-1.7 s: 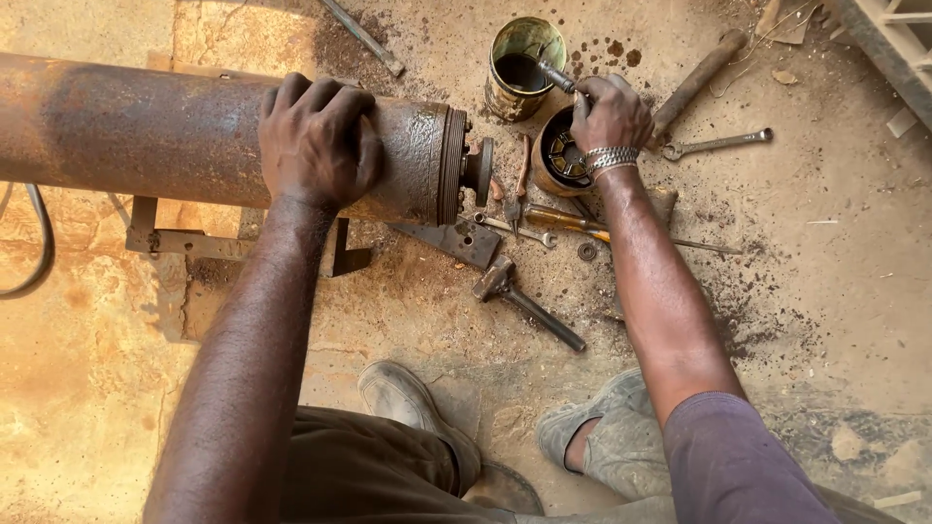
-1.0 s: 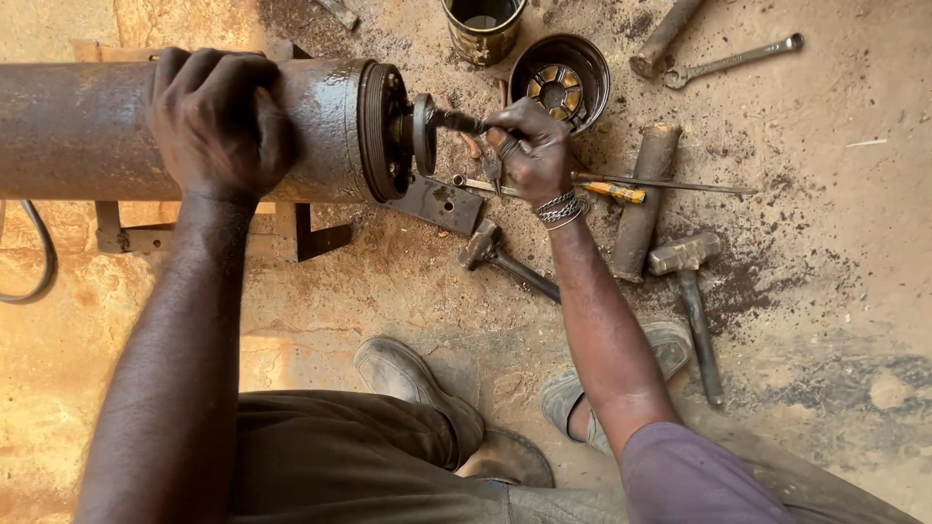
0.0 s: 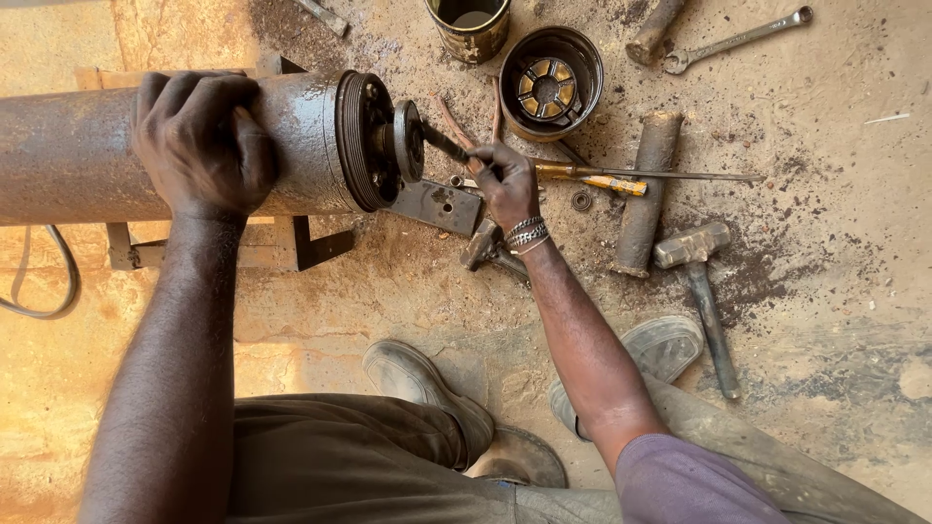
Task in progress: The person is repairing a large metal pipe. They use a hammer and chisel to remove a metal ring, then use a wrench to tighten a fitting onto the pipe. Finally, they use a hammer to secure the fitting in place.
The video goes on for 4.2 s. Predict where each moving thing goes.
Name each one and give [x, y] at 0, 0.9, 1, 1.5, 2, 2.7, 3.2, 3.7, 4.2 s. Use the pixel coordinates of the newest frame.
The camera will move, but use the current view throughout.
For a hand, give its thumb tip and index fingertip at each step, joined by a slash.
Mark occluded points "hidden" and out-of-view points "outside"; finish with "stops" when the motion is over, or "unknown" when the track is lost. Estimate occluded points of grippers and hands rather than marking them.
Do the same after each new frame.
large rusty metal pipe: [182, 153] [109, 156] [106, 156] [130, 159] [138, 152] [143, 164] [147, 154] [171, 163] [180, 162]
thin rag-wrapped oil brush: [449, 147] [426, 185] [426, 152] outside outside [497, 3] outside [468, 86] [452, 57]
left hand: [225, 113]/[245, 109] [294, 91]/[290, 79] [301, 91]/[294, 76] [311, 108]/[296, 86] [302, 106]/[292, 86] [302, 109]/[293, 89] [308, 88]/[293, 61] [309, 76]/[252, 22] [324, 76]/[268, 26]
right hand: [471, 161]/[468, 159] [464, 174]/[469, 173] [477, 128]/[481, 128] outside outside outside outside [521, 55]/[527, 50] [516, 19]/[513, 30]

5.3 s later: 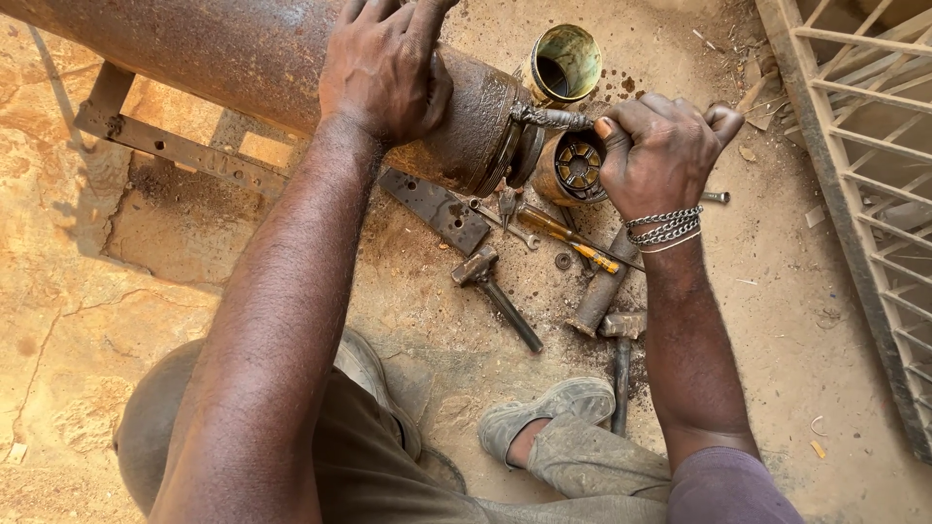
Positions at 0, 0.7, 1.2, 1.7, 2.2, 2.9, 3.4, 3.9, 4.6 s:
large rusty metal pipe: [255, 55] [251, 48] [254, 44] [260, 39] [265, 37] [256, 39] [242, 38] [243, 37] [247, 44]
thin rag-wrapped oil brush: [559, 118] [536, 152] [482, 210] [525, 156] [529, 125] [529, 92] [486, 212] [539, 120] [504, 177]
left hand: [431, 56]/outside [428, 54]/outside [413, 46]/[416, 1] [402, 48]/outside [398, 47]/outside [406, 54]/outside [415, 54]/outside [415, 47]/outside [408, 48]/outside
right hand: [618, 114]/[614, 129] [583, 160]/[585, 172] [504, 207]/[498, 210] [527, 134]/[534, 153] [572, 131]/[577, 144] [558, 89]/[559, 98] [518, 199]/[513, 201] [573, 140]/[573, 153] [541, 193]/[546, 202]

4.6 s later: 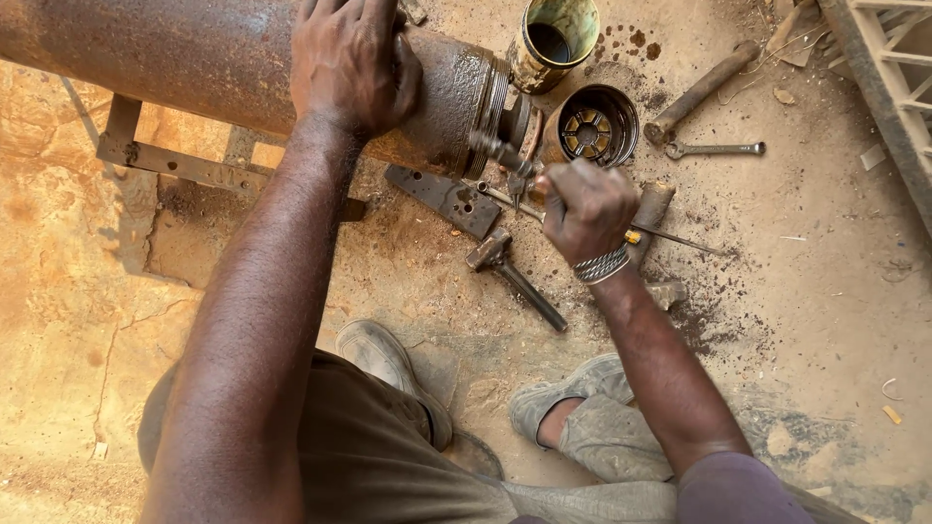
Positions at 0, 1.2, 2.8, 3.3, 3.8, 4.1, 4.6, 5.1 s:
large rusty metal pipe: [233, 58] [227, 56] [229, 78] [220, 81] [185, 73] [171, 39] [186, 43] [186, 43]
thin rag-wrapped oil brush: [505, 156] [572, 42] [580, 11] stops
right hand: [544, 169]/[552, 177] [623, 36]/[627, 21] [322, 193]/[371, 51] [324, 197]/[373, 66] [312, 176]/[341, 60] [319, 155]/[321, 38] [752, 43]/[729, 62] [732, 60]/[713, 50]

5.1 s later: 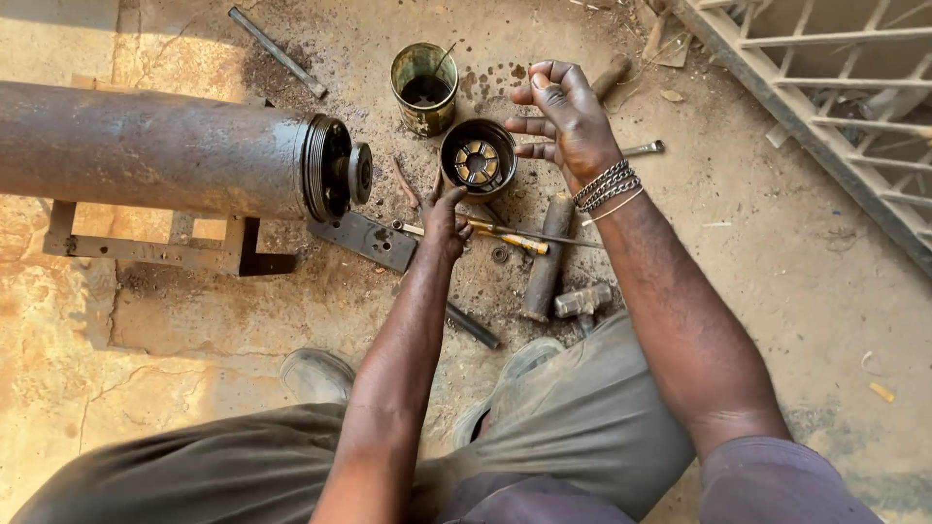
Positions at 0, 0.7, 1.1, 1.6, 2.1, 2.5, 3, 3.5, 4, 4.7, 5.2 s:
cylindrical metal end cap: [476, 159] [477, 160] [496, 151] [481, 188] [446, 188] [422, 180] [398, 176] [395, 176] [389, 176] [388, 176] [380, 177]
left hand: [466, 188]/[434, 189] [462, 178]/[442, 165] [454, 180]/[471, 189] [393, 203]/[435, 195] [370, 229]/[409, 178] [349, 240]/[416, 197] [329, 239]/[397, 196] [329, 232]/[398, 192] [327, 229]/[389, 199] [344, 217]/[384, 189] [348, 210]/[373, 179]
right hand: [539, 80]/[533, 74] [638, 50]/[623, 35] [616, 70]/[596, 72] [575, 150]/[508, 125] [489, 156]/[475, 158] [454, 148]/[451, 128] [422, 152]/[422, 124] [419, 152]/[424, 120] [410, 165]/[421, 124] [410, 170]/[419, 125] [397, 174]/[407, 125]

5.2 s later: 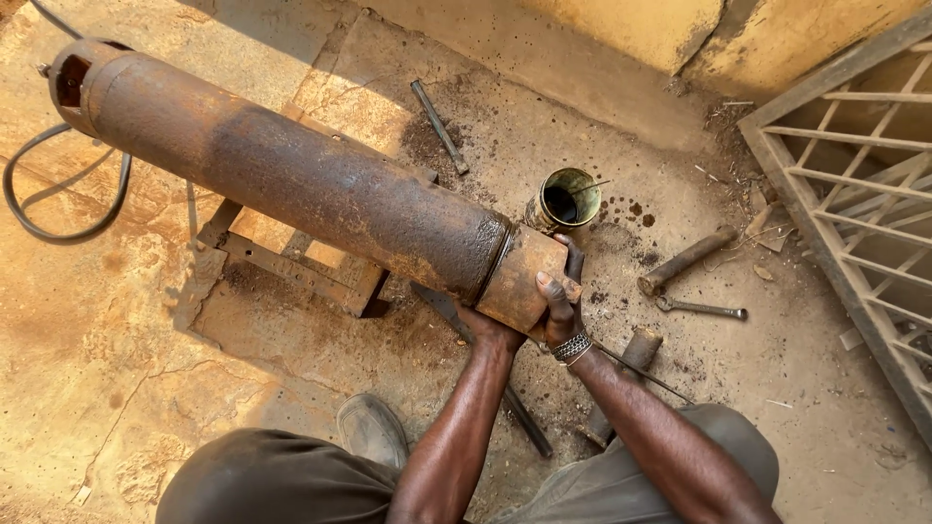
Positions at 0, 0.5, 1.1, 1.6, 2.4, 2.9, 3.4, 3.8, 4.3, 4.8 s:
left hand: [457, 281]/[485, 259] [448, 302]/[483, 276] [475, 285]/[484, 274] [506, 284]/[514, 266] [501, 273]/[501, 251] [488, 281]/[506, 252] [483, 292]/[516, 257] [485, 289]/[509, 258] [493, 263]/[495, 267] [487, 299]/[515, 263]
right hand: [541, 281]/[552, 236] [534, 277]/[558, 229] [545, 250]/[537, 224] [550, 245]/[531, 228] [536, 247]/[524, 230] [518, 280]/[542, 230] [524, 290]/[556, 233] [523, 275]/[520, 244] [533, 249]/[512, 238] [522, 280]/[548, 226]

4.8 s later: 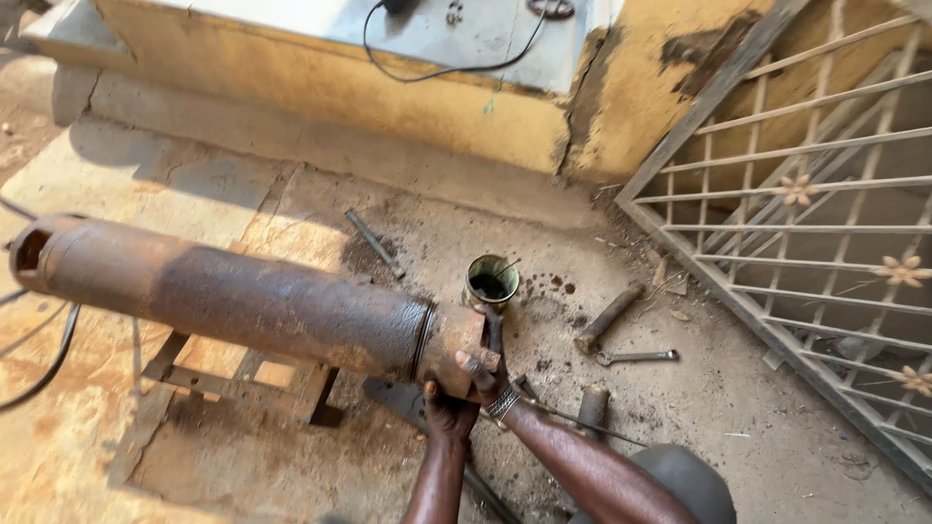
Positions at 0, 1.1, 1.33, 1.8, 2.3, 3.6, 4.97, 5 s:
cylindrical metal end cap: [457, 349] [472, 349] [473, 349] [471, 349] [476, 346] [467, 348] stops
left hand: [429, 378]/[453, 342] [449, 374]/[465, 348] [442, 380]/[458, 373] [448, 380]/[465, 378] [463, 357]/[449, 384] [443, 390]/[464, 348] [444, 365]/[455, 352] [443, 366]/[456, 351]
right hand: [458, 354]/[475, 304] [466, 373]/[490, 314] [466, 378]/[493, 315] [471, 375]/[495, 313] [488, 326]/[471, 321] [466, 380]/[488, 312] [462, 400]/[516, 309] [457, 408]/[512, 312]

